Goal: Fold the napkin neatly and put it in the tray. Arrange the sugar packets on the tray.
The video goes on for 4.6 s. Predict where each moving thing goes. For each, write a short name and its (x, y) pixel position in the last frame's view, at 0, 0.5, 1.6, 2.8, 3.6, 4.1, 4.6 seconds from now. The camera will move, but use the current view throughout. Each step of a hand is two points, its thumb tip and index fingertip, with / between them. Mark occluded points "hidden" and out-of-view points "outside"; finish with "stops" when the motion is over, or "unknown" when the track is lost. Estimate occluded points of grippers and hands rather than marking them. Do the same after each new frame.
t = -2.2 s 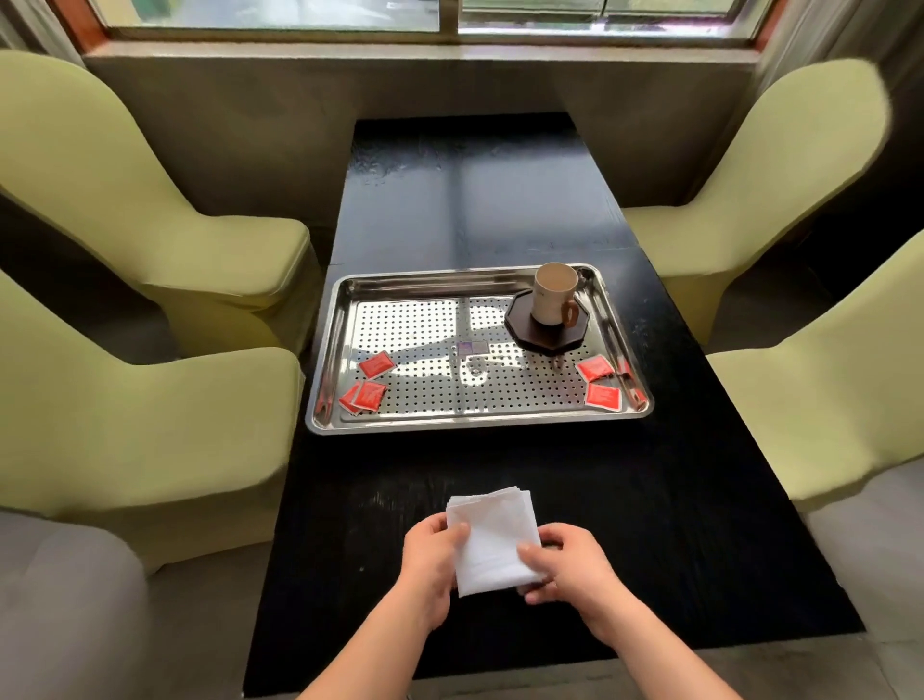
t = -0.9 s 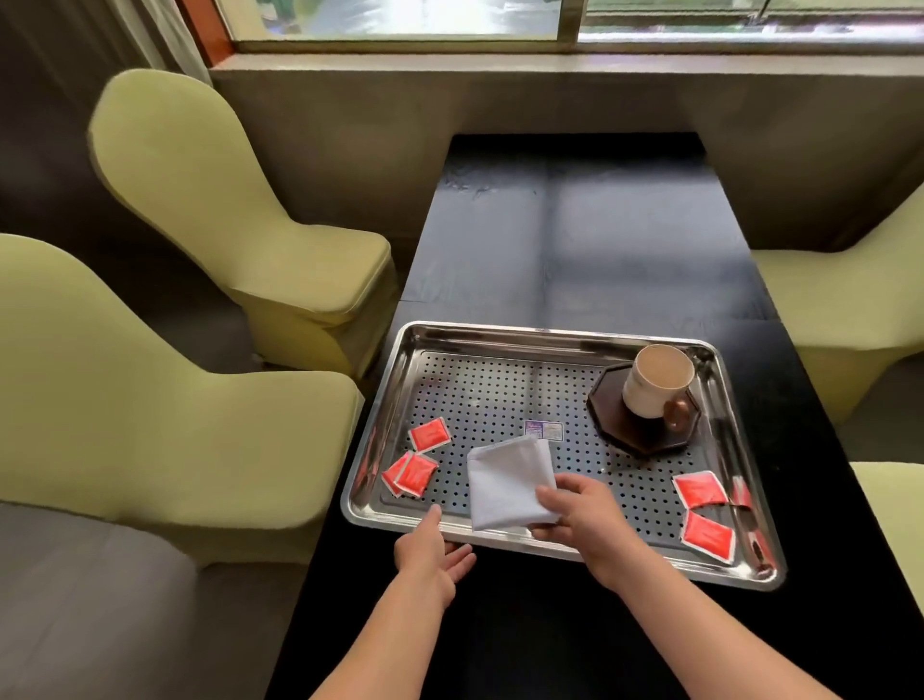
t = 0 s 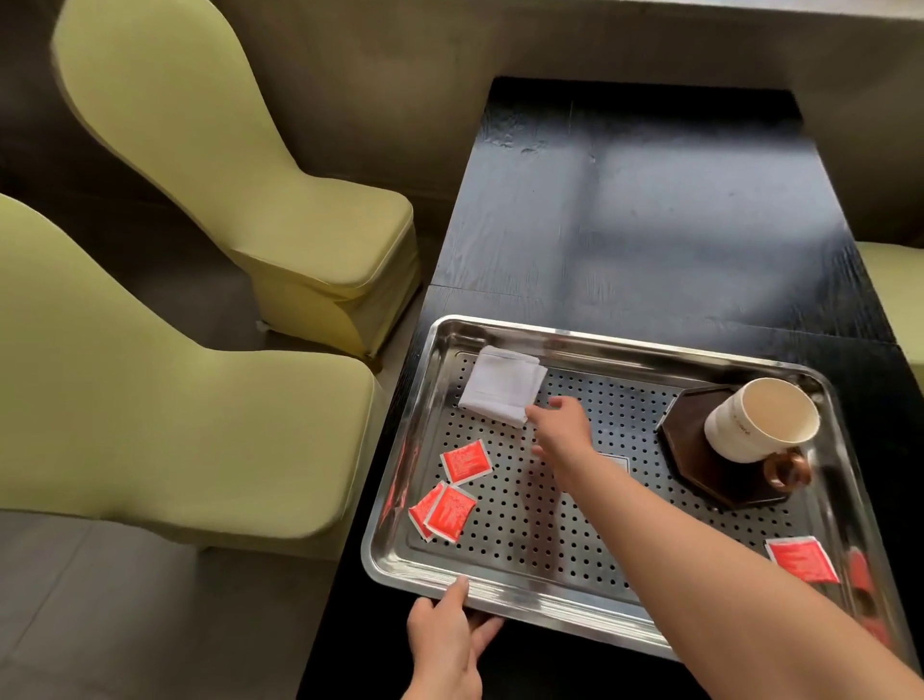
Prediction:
red sugar packet: (466, 462) (466, 462) (466, 462) (511, 586) (539, 585) stops
red sugar packet: (450, 512) (450, 512) (450, 512) (473, 602) (521, 627) (527, 630) (532, 634)
red sugar packet: (427, 511) (427, 511) (427, 511) hidden (521, 670) (527, 672) (534, 676)
red sugar packet: (803, 560) (803, 560) (803, 560) (643, 615) (595, 601) (588, 611) (575, 615)
red sugar packet: (833, 660) (833, 660) (833, 660) hidden (566, 662) (566, 666) (572, 669)
left hand: (464, 584)/(459, 583) (465, 589)/(459, 578) (442, 690)/(441, 681) (523, 648)/(521, 575) (516, 656)/(512, 604) (525, 649)/(518, 610) (530, 652)/(523, 610)
right hand: (531, 411)/(547, 405) (572, 568)/(565, 560) (569, 687)/(563, 674) (616, 675)/(611, 607) (603, 651)/(600, 608) (605, 639)/(599, 603) (601, 636)/(586, 605)

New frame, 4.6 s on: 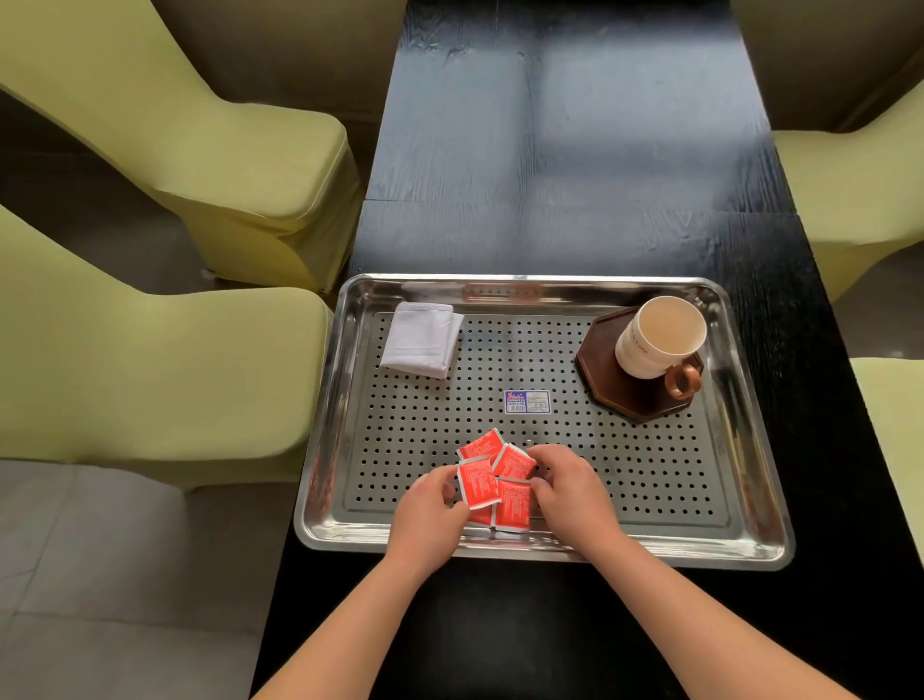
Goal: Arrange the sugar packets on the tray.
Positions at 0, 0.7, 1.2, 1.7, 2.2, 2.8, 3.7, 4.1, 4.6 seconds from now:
white folded napkin: (422, 341) (422, 341) (405, 332) (394, 330) stops
left hand: (474, 493)/(469, 465) (437, 486)/(411, 430) (437, 486)/(413, 429) (440, 488)/(414, 430) (438, 487)/(415, 431) (439, 488)/(415, 426) (441, 485)/(419, 423) (442, 486)/(420, 425) (444, 366)/(411, 321)
right hand: (535, 475)/(522, 455) (462, 361)/(477, 349) (438, 334)/(439, 332) (420, 331)/(427, 323) (435, 360)/(446, 344) (592, 427)/(598, 412) (669, 379)/(665, 394) (697, 383)/(689, 392) (630, 436)/(627, 431)

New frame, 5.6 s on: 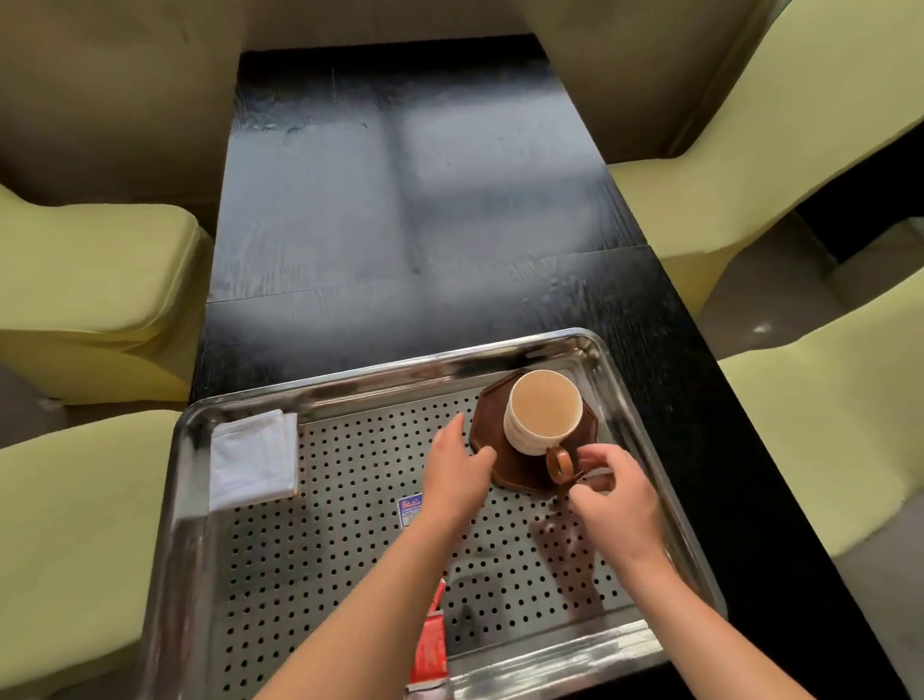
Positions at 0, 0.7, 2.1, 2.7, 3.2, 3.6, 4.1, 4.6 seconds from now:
cream mug with brown handle: (543, 413) (549, 411) (546, 402) (543, 399) (554, 395) stops
left hand: (488, 449)/(470, 417) (501, 459)/(500, 422) (507, 468)/(510, 456) (507, 468)/(516, 452) (509, 463)/(521, 449) (507, 461)/(482, 433) (487, 481)/(471, 440) (365, 598)/(359, 556)
right hand: (572, 487)/(571, 459) (576, 454)/(574, 468) (579, 466)/(589, 420) (580, 429)/(583, 454) (585, 426)/(580, 444) (604, 473)/(607, 456) (591, 487)/(599, 456) (528, 559)/(523, 536)

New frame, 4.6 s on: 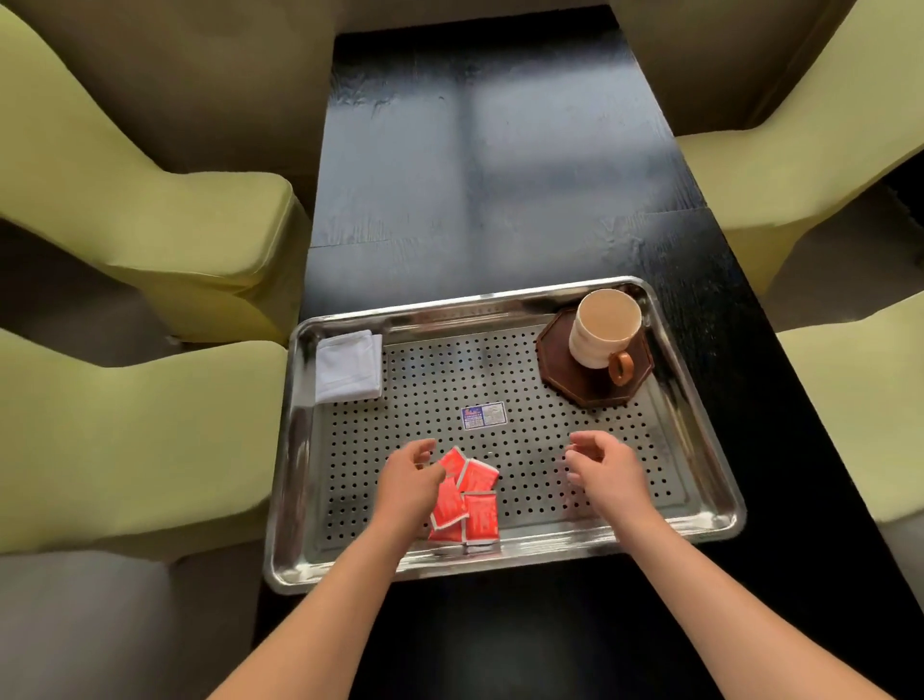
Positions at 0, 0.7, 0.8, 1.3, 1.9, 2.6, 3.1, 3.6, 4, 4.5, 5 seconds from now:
red sugar packet: (448, 502) (451, 499) (449, 496) (432, 486) (434, 487) hidden hidden hidden (422, 515) stops
red sugar packet: (446, 533) (446, 533) (446, 533) (446, 533) (446, 533) (446, 533) (446, 533) (446, 533) (417, 465) (412, 507) (415, 505)
red sugar packet: (478, 478) (475, 477) (473, 477) (470, 477) (470, 477) (462, 477) (506, 506) (504, 507) (504, 501) (504, 510) (504, 510)
red sugar packet: (481, 517) (474, 521) (468, 516) (468, 509) (501, 491) (495, 520) stops
left hand: (438, 465)/(433, 438) (442, 505)/(434, 490) (446, 505)/(433, 493) (416, 504)/(417, 501) (449, 525)/(446, 491) (461, 509)/(432, 483) (462, 507)/(453, 480) (454, 493)/(454, 481) (407, 480)/(406, 481) (416, 509)/(407, 479) (423, 509)/(412, 468)
right hand: (572, 452)/(568, 436) (469, 505)/(499, 487) (467, 506)/(491, 483) (476, 503)/(478, 472) (518, 500)/(521, 497) (461, 488)/(471, 454) (488, 522)/(503, 508) (510, 472)/(511, 476) (501, 472)/(499, 478) (458, 465)/(432, 440) (479, 449)/(460, 447)

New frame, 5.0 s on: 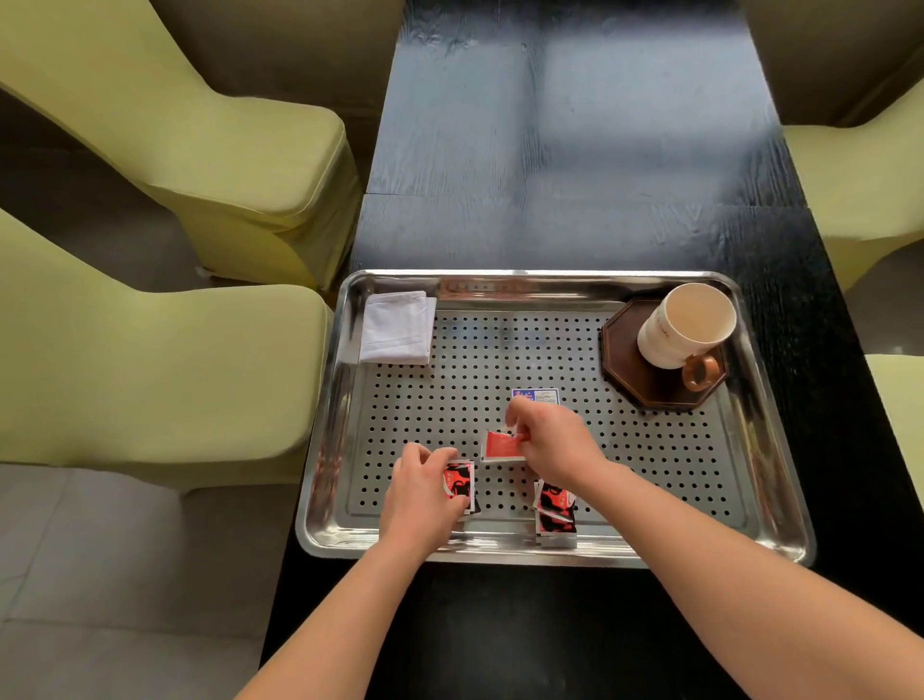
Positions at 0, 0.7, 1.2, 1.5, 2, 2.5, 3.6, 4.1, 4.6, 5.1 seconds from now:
red sugar packet: (504, 446) (506, 493) (504, 495) (504, 495) (506, 497) (502, 491) (502, 503) (502, 502) stops
red sugar packet: (458, 485) (457, 486) (457, 489) (459, 489) (458, 490) (460, 489) (465, 504) stops
left hand: (463, 489)/(455, 446) (461, 498)/(450, 444) (455, 496)/(449, 448) (454, 493)/(450, 449) (451, 490)/(449, 448) (458, 503)/(450, 451) (451, 493)/(450, 461) (462, 494)/(454, 466) (446, 492)/(445, 462) (442, 493)/(444, 464)
right hand: (530, 437)/(510, 432) (503, 497)/(509, 467) (548, 514)/(555, 461) (550, 516)/(549, 481) (507, 487)/(507, 465) (505, 476)/(511, 460) (498, 490)/(502, 469) (548, 493)/(555, 470) (541, 487)/(542, 467) (474, 483)/(478, 459)

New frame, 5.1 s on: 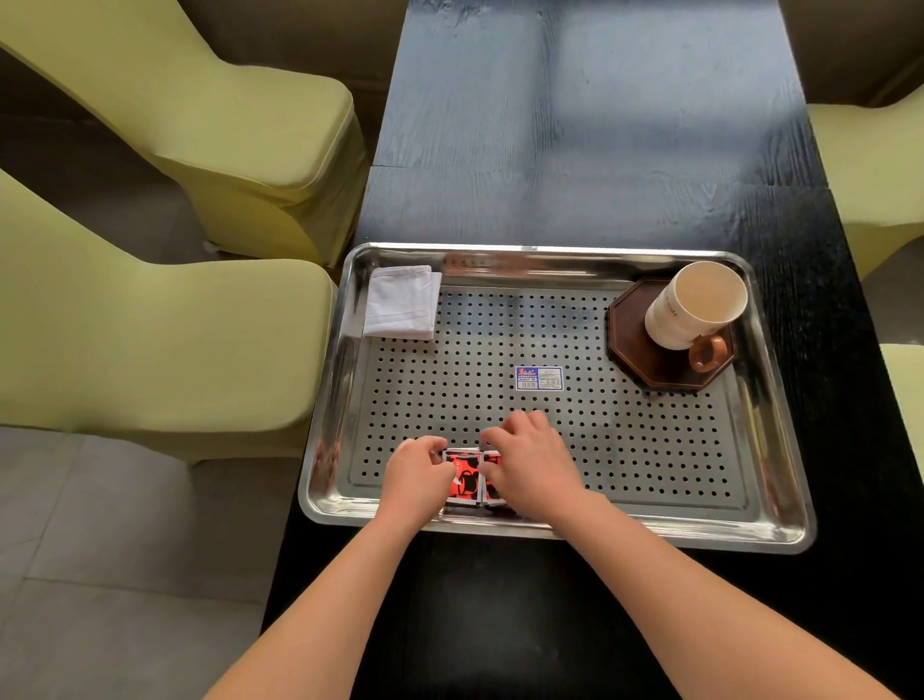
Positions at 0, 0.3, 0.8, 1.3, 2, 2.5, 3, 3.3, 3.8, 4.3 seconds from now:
left hand: (444, 466)/(446, 439) (451, 470)/(448, 444) (447, 468)/(449, 460) (469, 463)/(456, 441) (443, 472)/(450, 464) (452, 478)/(443, 448) (451, 474)/(446, 442) stops
right hand: (475, 457)/(481, 434) (466, 468)/(473, 445) (566, 452)/(564, 443) (508, 471)/(507, 458) (495, 470)/(480, 454) (570, 476)/(561, 462) (556, 483)/(541, 462) (539, 497)/(524, 477) (537, 493)/(522, 473) (565, 484)/(548, 467)

